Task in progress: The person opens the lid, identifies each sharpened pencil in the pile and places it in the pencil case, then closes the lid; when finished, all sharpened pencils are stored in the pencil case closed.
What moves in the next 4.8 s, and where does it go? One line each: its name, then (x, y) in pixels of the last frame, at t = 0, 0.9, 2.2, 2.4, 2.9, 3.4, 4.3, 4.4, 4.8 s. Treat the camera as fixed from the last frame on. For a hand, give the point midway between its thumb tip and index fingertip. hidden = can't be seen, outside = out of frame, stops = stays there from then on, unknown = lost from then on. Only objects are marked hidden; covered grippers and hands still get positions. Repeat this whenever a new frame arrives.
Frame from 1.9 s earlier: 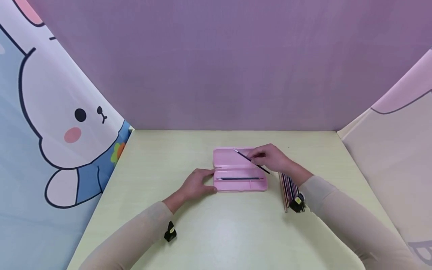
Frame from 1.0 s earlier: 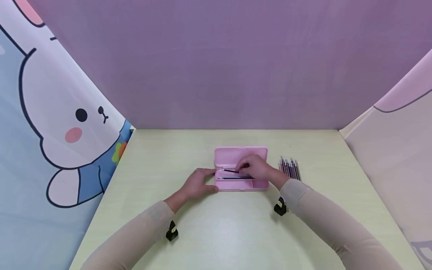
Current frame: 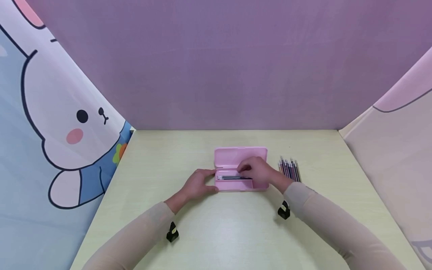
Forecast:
black pencil with printed markings: hidden hidden (297, 184) (297, 184) (297, 183) (297, 183) (298, 180) (298, 176) (297, 161)
right hand: (238, 173) (282, 167) (295, 176) (295, 176) (295, 176) (296, 178) (296, 176) (296, 172) (295, 159)

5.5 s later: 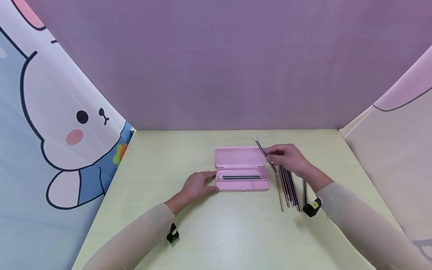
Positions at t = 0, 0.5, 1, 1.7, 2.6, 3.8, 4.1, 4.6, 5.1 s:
black pencil with printed markings: (265, 155) (246, 158) (243, 168) (241, 172) (238, 174) stops
right hand: (264, 155) (245, 160) (242, 169) (240, 172) (237, 175) (268, 165) (279, 169) (282, 174) (284, 176)

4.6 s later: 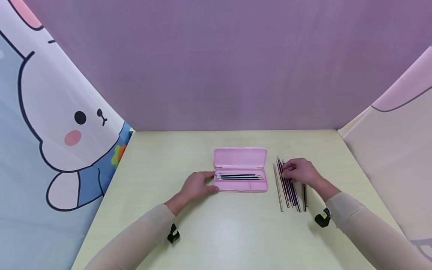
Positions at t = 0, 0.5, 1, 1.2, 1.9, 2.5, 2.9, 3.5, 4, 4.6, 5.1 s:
red striped pencil: hidden hidden hidden hidden (287, 186) (287, 185) (288, 181) (286, 160) (286, 157) (257, 159) (243, 167)
right hand: (282, 172) (283, 174) (283, 177) (283, 176) (283, 176) (285, 176) (284, 172) (289, 158) (284, 152) (253, 155) (238, 166)

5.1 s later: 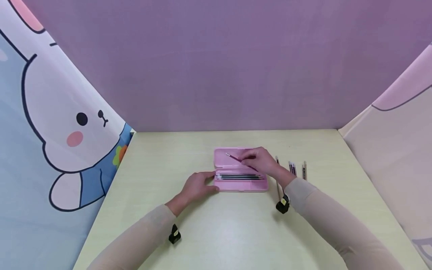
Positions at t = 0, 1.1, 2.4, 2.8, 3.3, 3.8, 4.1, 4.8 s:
red striped pencil: (244, 163) (240, 172) stops
right hand: (239, 162) (233, 172) (274, 164) (282, 166) (280, 173) (280, 175) (280, 175) (282, 169)

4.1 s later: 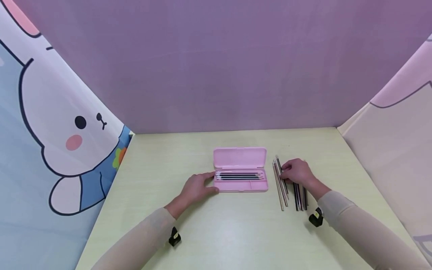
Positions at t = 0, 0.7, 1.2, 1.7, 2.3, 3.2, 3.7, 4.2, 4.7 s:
black pencil with white eraser: (283, 177) (283, 171) (283, 160) (265, 158) (241, 164) (236, 174) stops
right hand: (280, 173) (282, 167) (281, 158) (265, 159) (241, 165) (238, 174) (242, 170) (258, 158) (280, 159)

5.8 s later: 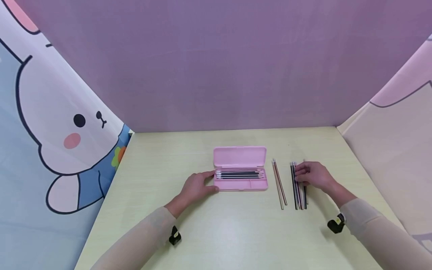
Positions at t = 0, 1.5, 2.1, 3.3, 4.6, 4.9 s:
blue striped pencil: (297, 185) (293, 184) (294, 183) (294, 169) (252, 155) (243, 160)
right hand: (294, 175) (290, 173) (291, 173) (290, 160) (247, 151) (238, 159)

